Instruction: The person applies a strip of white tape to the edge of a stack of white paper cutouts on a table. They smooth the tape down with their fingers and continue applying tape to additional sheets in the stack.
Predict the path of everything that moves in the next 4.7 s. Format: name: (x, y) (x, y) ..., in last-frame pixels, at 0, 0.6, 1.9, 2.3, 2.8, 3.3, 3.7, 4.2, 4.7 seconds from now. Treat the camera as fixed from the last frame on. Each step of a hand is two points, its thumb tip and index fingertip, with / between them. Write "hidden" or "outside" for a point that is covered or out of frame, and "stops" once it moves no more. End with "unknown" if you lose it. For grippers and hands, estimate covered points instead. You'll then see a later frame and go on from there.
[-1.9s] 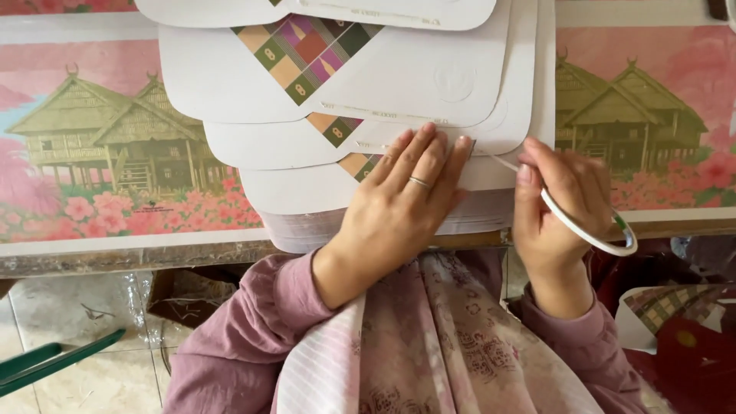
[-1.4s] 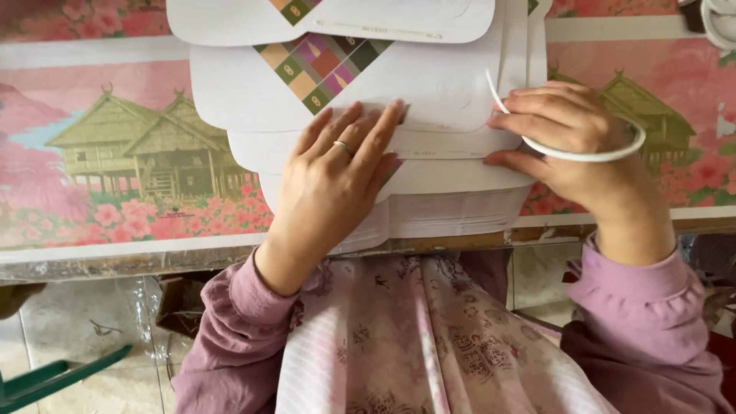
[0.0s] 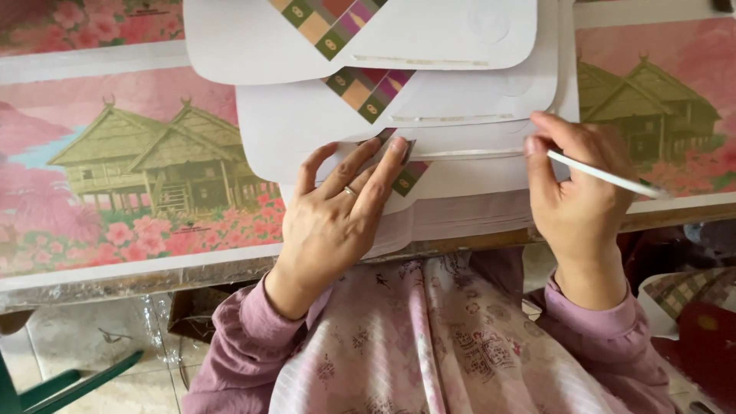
thin white tape roll: (606, 175) (633, 185) (575, 176) (579, 170) (588, 205) (575, 195) (605, 210) (604, 214) (602, 233)
small metal blade: (408, 149) (538, 137) (411, 150) (437, 143) (465, 135) (432, 194) (436, 190) hidden hidden
fanned bunch of white paper cutouts: (391, 63) (380, 78) (379, 82) (374, 99) (362, 88) (384, 92) (384, 92) (371, 111) (384, 106)
left hand: (376, 177)/(399, 143) (471, 162)/(519, 142) (375, 185)/(400, 142) (442, 185)/(491, 131) (488, 199)/(459, 131) (407, 215)/(425, 187) (404, 204)/(432, 181) (470, 158)/(517, 138) (434, 187)/(483, 150)
right hand: (538, 133)/(537, 116) (549, 137)/(559, 125) (511, 129)/(511, 111) (510, 135)/(509, 142) (528, 157)/(529, 138) (505, 172)/(494, 154) (540, 164)/(546, 159) (550, 191)/(544, 142) (537, 196)/(528, 183)

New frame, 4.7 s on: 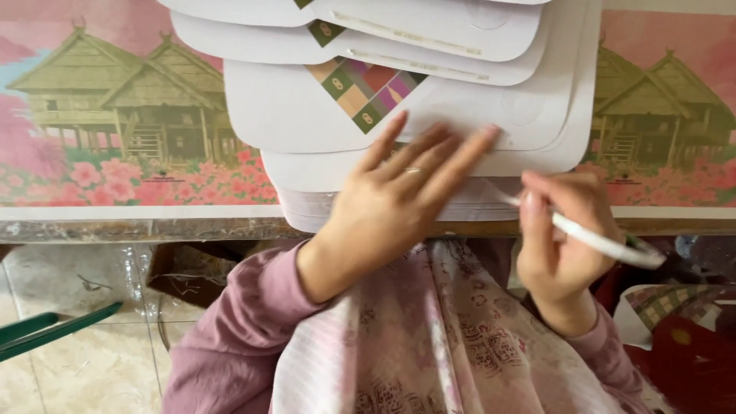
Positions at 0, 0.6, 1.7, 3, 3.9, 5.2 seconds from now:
thin white tape roll: (605, 239) (622, 211) (620, 210) (602, 226) (619, 217) (548, 195)
small metal blade: hidden (434, 180) (437, 133) (477, 143) (426, 169) (433, 183)
fanned bunch of white paper cutouts: (385, 69) (386, 65) (386, 65) (369, 68) stops
left hand: (430, 169)/(489, 132) (405, 190)/(434, 170) (418, 168)/(431, 126) (481, 193)/(475, 135) (397, 185)/(423, 158) (384, 204)/(425, 180)
right hand: (541, 192)/(532, 176) (556, 163)/(575, 144) (541, 180)/(538, 156) (541, 172)/(546, 152) (553, 164)/(567, 155) (473, 161)/(462, 143)

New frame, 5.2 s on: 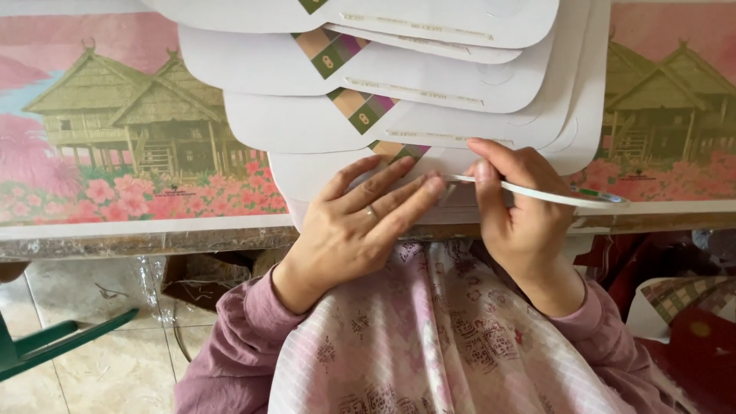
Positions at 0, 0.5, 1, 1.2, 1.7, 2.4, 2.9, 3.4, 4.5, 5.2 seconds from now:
thin white tape roll: (566, 194) (614, 217) (633, 216) (592, 256) (551, 211) (614, 223) (609, 232) (621, 221) (597, 272) (613, 223)
small metal blade: (446, 186) (472, 169) (495, 154) (510, 163) (444, 182) hidden hidden (422, 170) (499, 153) (433, 196)
fanned bunch of white paper cutouts: (379, 69) (379, 69) (374, 76) (379, 82) (382, 83) (361, 87) (369, 73) (370, 79) (376, 79) (383, 84)
left hand: (397, 209)/(438, 184) (475, 206)/(511, 180) (494, 199)/(491, 150) (489, 182)/(532, 161) (407, 197)/(438, 173) (478, 156)/(524, 141) (430, 168)/(478, 135) (390, 188)/(418, 162) (492, 194)/(519, 144) (413, 206)/(430, 188)
right hand: (486, 163)/(474, 144) (547, 162)/(543, 164) (565, 169)/(572, 145) (515, 214)/(513, 201) (480, 169)/(479, 149) (551, 143)/(555, 143) (523, 191)/(511, 172) (554, 164)/(560, 143) (529, 226)/(525, 208) (559, 171)/(564, 161)

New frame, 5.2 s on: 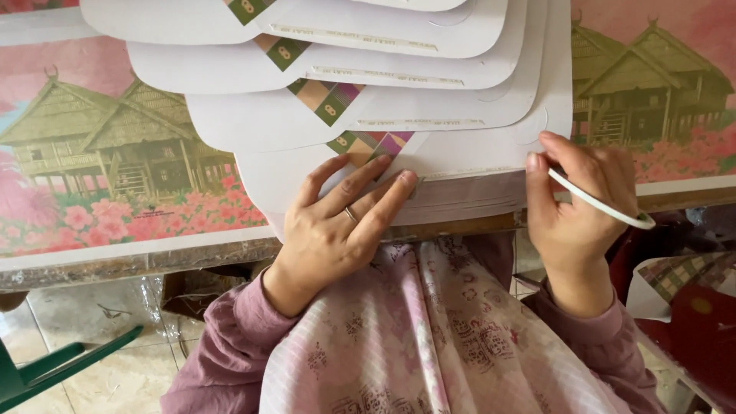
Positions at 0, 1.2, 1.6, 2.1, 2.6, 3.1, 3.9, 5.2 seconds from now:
thin white tape roll: (601, 198) (566, 192) (601, 203) (638, 208) (557, 250) (529, 194) (595, 212) (612, 209)
small metal blade: (414, 185) (407, 158) (398, 172) (574, 149) (483, 151) (412, 184) hidden (413, 184)
fanned bunch of white paper cutouts: (339, 69) (339, 69) (339, 69) (351, 91) (339, 78) (350, 73) (319, 71) (344, 66)
left hand: (396, 197)/(410, 177) (374, 183)/(398, 149) (380, 187)/(391, 164) (517, 181)/(555, 154) (477, 195)/(503, 145) (362, 205)/(404, 176) (440, 158)/(476, 136) (372, 197)/(405, 176)
right hand: (542, 149)/(547, 138) (486, 164)/(472, 146) (538, 147)/(531, 131) (565, 146)/(572, 149) (474, 199)/(478, 214) (452, 158)/(435, 142) (524, 169)/(522, 137) (543, 153)/(555, 134)

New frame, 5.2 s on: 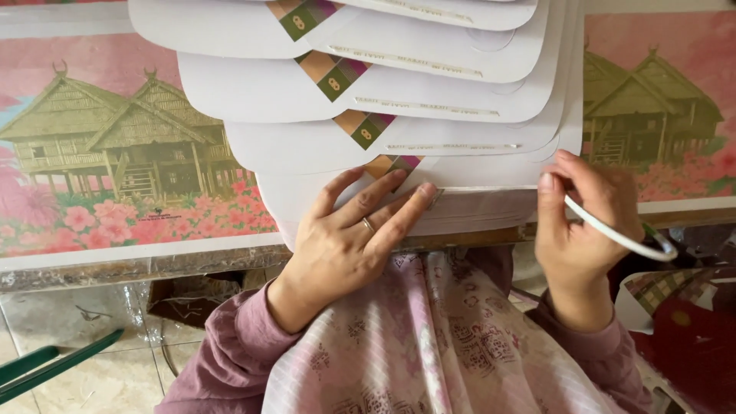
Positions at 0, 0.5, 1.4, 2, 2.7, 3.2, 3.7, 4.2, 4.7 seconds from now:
thin white tape roll: (621, 228) (637, 229) (560, 206) (590, 216) (571, 255) (545, 215) (601, 218) (592, 225) (605, 166)
small metal blade: (434, 197) (572, 201) (399, 186) hidden hidden (437, 211) (461, 173) (483, 138) hidden
fanned bunch of white paper cutouts: (374, 80) (356, 88) (372, 82) (372, 82) (355, 80) (366, 97) (366, 97) (364, 105) (381, 95)
left hand: (392, 207)/(427, 188) (522, 218)/(566, 200) (371, 211)/(393, 181) (436, 213)/(482, 185) (478, 200)/(498, 159) (400, 229)/(431, 205) (457, 221)/(488, 198) (438, 161)/(477, 131) (445, 165)/(462, 126)
right hand: (555, 171)/(567, 154) (542, 176)/(551, 168) (486, 182)/(474, 160) (522, 169)/(521, 164) (509, 200)/(508, 185) (468, 183)/(455, 165) (528, 170)/(537, 167) (542, 188)/(540, 146) (505, 164)/(525, 119)

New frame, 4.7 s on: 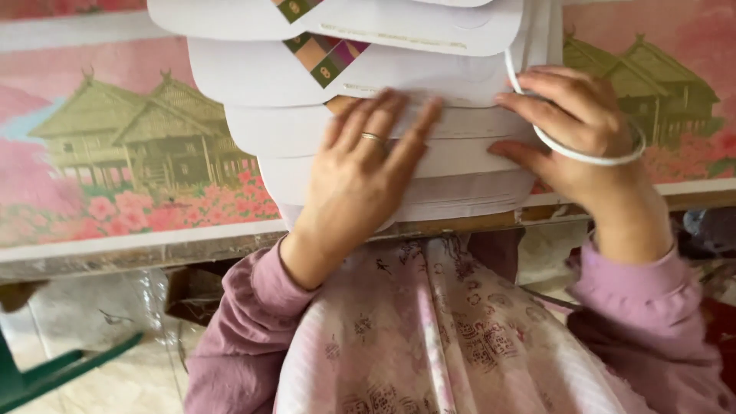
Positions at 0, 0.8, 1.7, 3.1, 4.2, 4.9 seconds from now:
thin white tape roll: (589, 140) (541, 194) (605, 160) (542, 185) (583, 184) (527, 184)
small metal blade: hidden hidden (395, 135) (414, 179) (455, 131) (423, 182)
fanned bunch of white paper cutouts: (362, 75) (398, 37) (381, 71) (381, 71) (352, 78) (373, 81)
left hand: (430, 145)/(441, 103) (406, 86)/(458, 69) (364, 169)/(384, 128) (383, 201)/(406, 175) (437, 170)/(456, 126) (377, 199)/(413, 172)
right hand: (492, 145)/(508, 98) (463, 181)/(466, 142) (529, 115)/(533, 102) (467, 164)/(458, 145) (518, 165)/(510, 132) (462, 164)/(455, 137)

